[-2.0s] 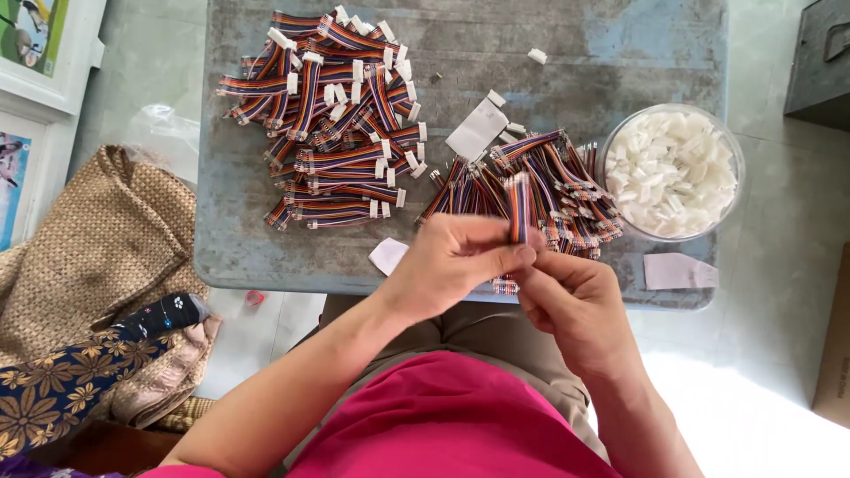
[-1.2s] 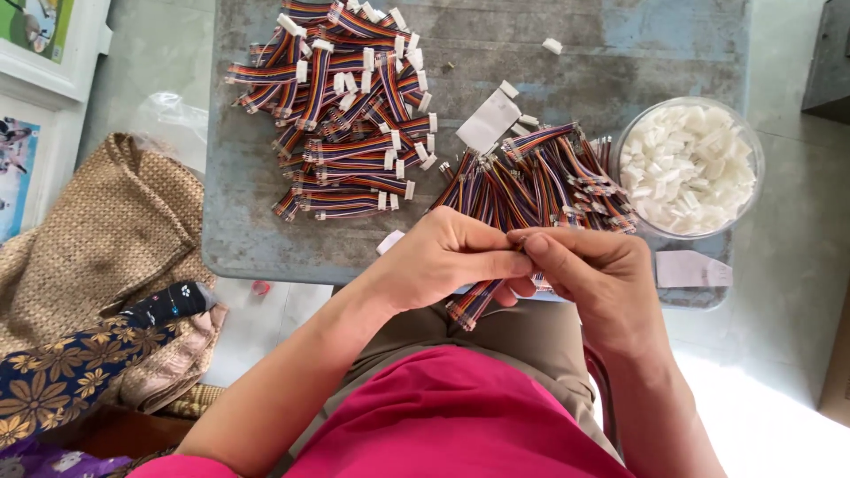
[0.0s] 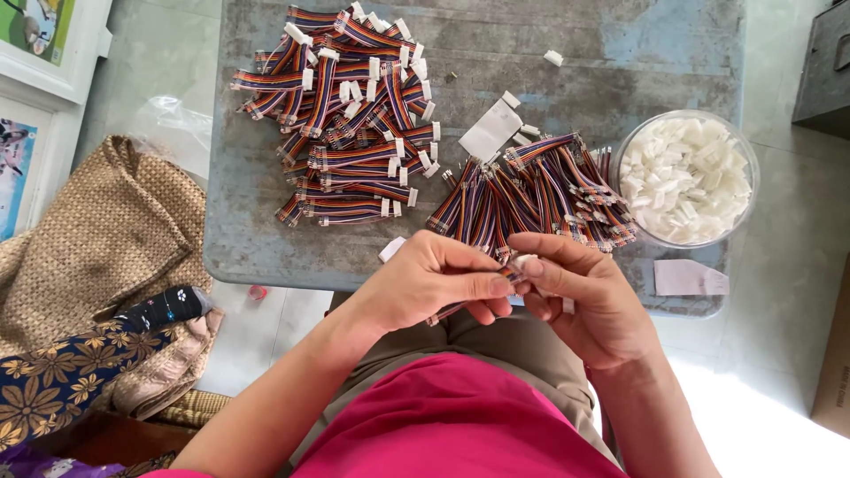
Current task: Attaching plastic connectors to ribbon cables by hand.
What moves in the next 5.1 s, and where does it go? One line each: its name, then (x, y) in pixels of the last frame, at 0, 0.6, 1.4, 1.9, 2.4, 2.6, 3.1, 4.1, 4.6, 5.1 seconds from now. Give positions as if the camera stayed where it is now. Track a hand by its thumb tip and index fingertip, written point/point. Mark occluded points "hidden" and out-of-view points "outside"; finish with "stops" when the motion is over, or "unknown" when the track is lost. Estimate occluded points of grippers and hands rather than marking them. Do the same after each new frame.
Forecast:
multicolored ribbon cable: (475, 292) (477, 299) (450, 297) (448, 295) (452, 295) (451, 291) (486, 279) (479, 268) (464, 272) (470, 276)
white plastic connector: (525, 263) (516, 273) (514, 280) (511, 284) (510, 280) (508, 285) (506, 279) stops
left hand: (512, 287)/(517, 288) (512, 304)/(516, 303) (491, 302)/(491, 303) (490, 302)/(491, 303) (484, 293)/(496, 294) (483, 289)/(495, 291) (485, 284)/(494, 290) (485, 279)/(485, 295) (479, 256)/(483, 277) (478, 258)/(483, 277)
right hand: (530, 271)/(517, 246) (523, 283)/(509, 263) (522, 283)/(508, 265) (518, 291)/(505, 269) (517, 288)/(509, 267) (514, 293)/(509, 273) (510, 289)/(510, 272) (498, 276)/(501, 262) (502, 275)/(502, 258) (506, 280)/(502, 263)

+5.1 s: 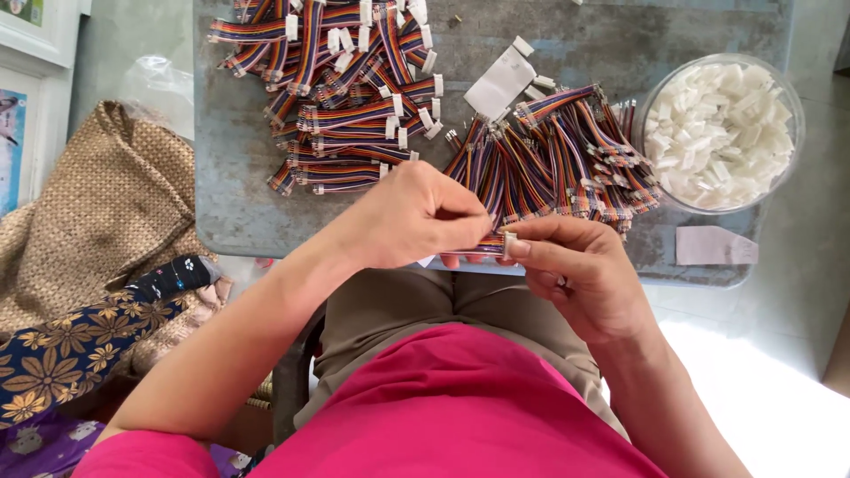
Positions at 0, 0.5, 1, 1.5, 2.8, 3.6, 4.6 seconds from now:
multicolored ribbon cable: (471, 247) (474, 249) (480, 235) (467, 225) hidden (359, 111) (359, 111)
multicolored ribbon cable: (558, 98) (558, 98) (558, 98) (558, 98) (555, 61) (474, 175) (461, 253)
white plastic connector: (510, 244) (505, 242) (497, 236) (492, 232) hidden (410, 108) (410, 108)
left hand: (481, 226)/(487, 246) (488, 240)/(495, 255) (479, 235)/(473, 255) (470, 235)/(470, 240) (535, 115)/(523, 85) (496, 175)/(511, 171) (503, 211)/(510, 222)
right hand: (512, 248)/(508, 230) (505, 244)/(506, 228) (492, 243)/(497, 227) (489, 236)/(493, 221) (549, 179)/(527, 158) (496, 226)/(492, 239) (516, 180)/(502, 198)

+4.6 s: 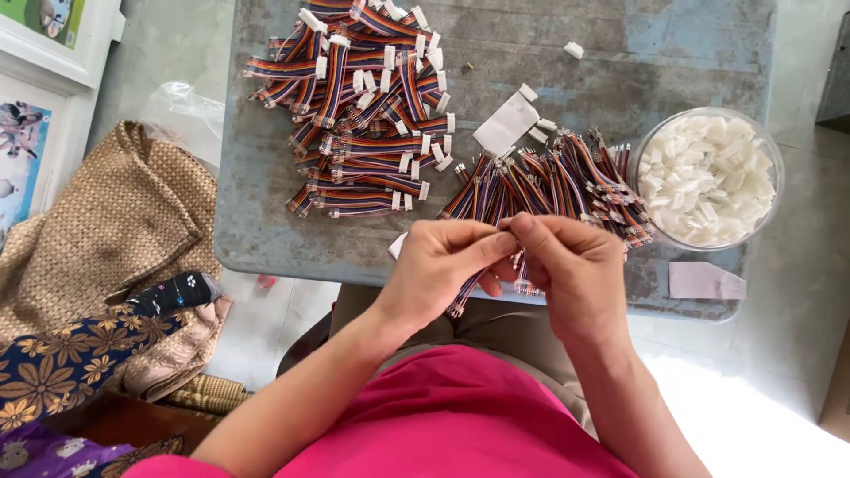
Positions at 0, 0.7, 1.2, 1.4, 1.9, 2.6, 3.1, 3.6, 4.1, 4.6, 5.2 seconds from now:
multicolored ribbon cable: (471, 279) (471, 266) (473, 275) (475, 278) (472, 287) (457, 295) (477, 283) (477, 272) (478, 277) (472, 267) (480, 258)
white plastic connector: hidden (507, 251) (495, 271) (497, 274) (501, 281) (506, 282) (504, 283) (496, 274) (497, 276) (488, 271) (495, 261)
left hand: (511, 242)/(517, 252) (486, 275)/(499, 274) (484, 282)/(491, 290) (486, 284)/(495, 288) (492, 296)/(498, 302) (489, 298)/(488, 308) (484, 295)/(491, 304) (484, 287)/(491, 293) (472, 279)/(480, 295) (469, 274)/(461, 295) (475, 260)/(463, 275)
right hand: (523, 214)/(509, 230) (520, 232)/(499, 228) (509, 264)/(497, 259) (498, 273)/(486, 259) (506, 297)/(498, 274) (512, 296)/(505, 273) (509, 293)/(506, 272) (495, 284)/(500, 269) (496, 277)/(498, 265) (485, 276)/(490, 263) (489, 272)/(494, 259)

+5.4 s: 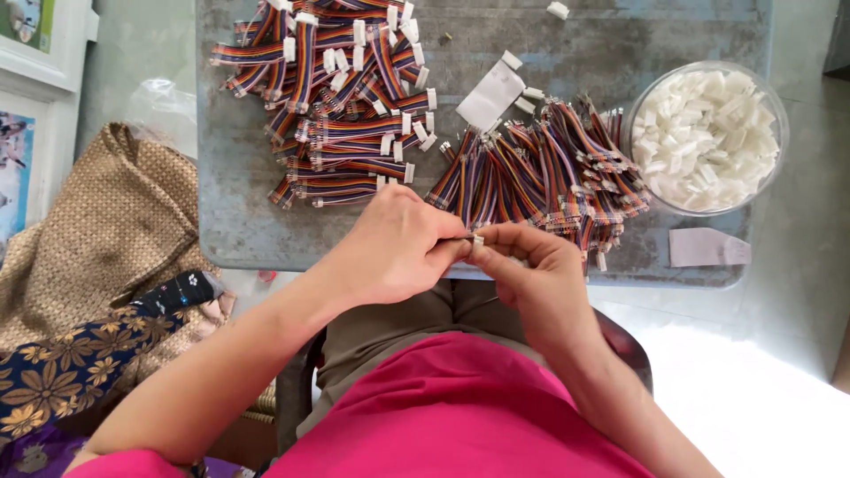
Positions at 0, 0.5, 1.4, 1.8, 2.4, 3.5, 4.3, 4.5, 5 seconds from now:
multicolored ribbon cable: (462, 239) (471, 227) (466, 231) (469, 231) (466, 233) (384, 142) stops
multicolored ribbon cable: hidden hidden hidden hidden hidden (601, 148) (571, 151) (533, 174) (501, 218)
white plastic connector: (477, 242) (488, 227) (481, 231) (484, 230) (479, 234) (423, 159) stops
left hand: (459, 247)/(451, 255) (467, 234)/(456, 228) (460, 238)/(462, 231) (461, 240)/(465, 232) (455, 242)/(457, 235) (583, 148)/(566, 150) (550, 205)/(552, 184) (540, 214)/(553, 218) (533, 201)/(545, 209)
right hand: (473, 250)/(476, 236) (489, 235)/(491, 227) (484, 241)/(482, 228) (487, 238)/(485, 228) (482, 243)/(479, 231) (554, 228)/(530, 224) (571, 206)/(549, 218) (534, 227)/(519, 235) (534, 250)/(523, 246)

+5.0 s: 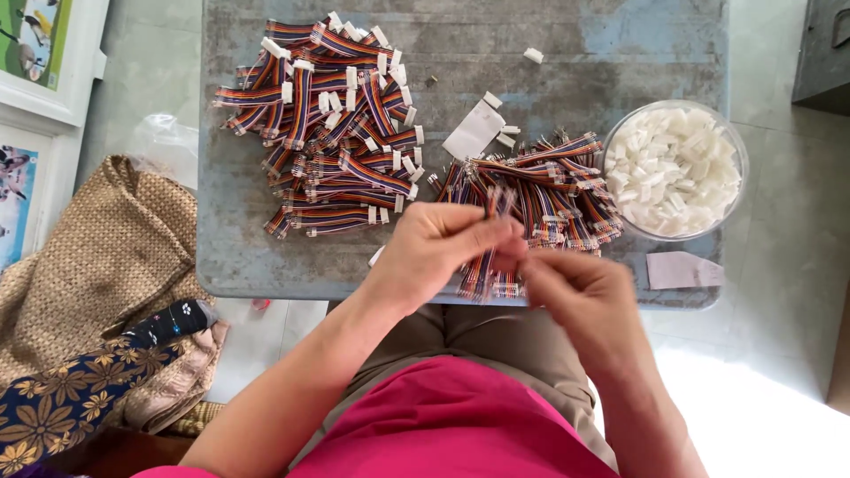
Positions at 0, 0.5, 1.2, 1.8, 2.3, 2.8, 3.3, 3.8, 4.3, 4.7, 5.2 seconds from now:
multicolored ribbon cable: (486, 246) (479, 301) (458, 293) (462, 294) (480, 266) (436, 274) (466, 287) (479, 278) (480, 296) (473, 290) (471, 278)
white plastic connector: hidden hidden hidden hidden hidden (505, 264) (499, 269) (493, 275) (487, 282) (495, 283) (493, 278)
left hand: (515, 230)/(527, 237) (516, 287)/(524, 294) (503, 266)/(510, 273) (498, 269)/(507, 274) (496, 269)/(504, 271) (462, 260)/(474, 262) (478, 292)/(488, 293) (482, 293)/(491, 293) (483, 303)/(487, 310) (471, 297)/(474, 305) (468, 288)/(470, 297)
right hand: (520, 275)/(510, 271) (535, 244)/(514, 249) (515, 240)/(507, 255) (512, 242)/(498, 254) (509, 247)/(495, 250) (508, 270)/(490, 229) (486, 263)/(481, 248) (499, 264)/(490, 260) (495, 297)/(484, 274) (503, 290)/(490, 274) (501, 283)/(489, 264)

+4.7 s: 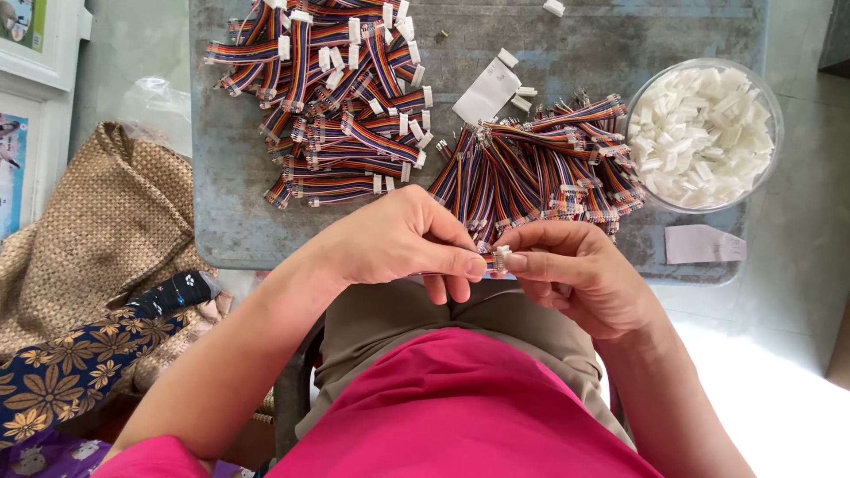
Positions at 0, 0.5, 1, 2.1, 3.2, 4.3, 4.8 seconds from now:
multicolored ribbon cable: (481, 266) (480, 251) (462, 257) (473, 239) (462, 245) (381, 171) (381, 171)
multicolored ribbon cable: (531, 137) (531, 137) (531, 137) (531, 137) (531, 137) (531, 137) (555, 142)
white plastic connector: (503, 258) (502, 252) (498, 251) (493, 243) (479, 250) hidden hidden
left hand: (479, 273)/(482, 281) (476, 263)/(478, 273) (476, 260)/(485, 268) (476, 248)/(482, 262) (466, 253)/(468, 269) (540, 145)/(540, 134) (542, 149)/(528, 136)
right hand: (512, 265)/(499, 248) (510, 258)/(498, 238) (502, 259)/(497, 239) (490, 245)/(493, 233) (475, 252)/(477, 241) (557, 199)/(532, 203) (622, 177)/(600, 165)

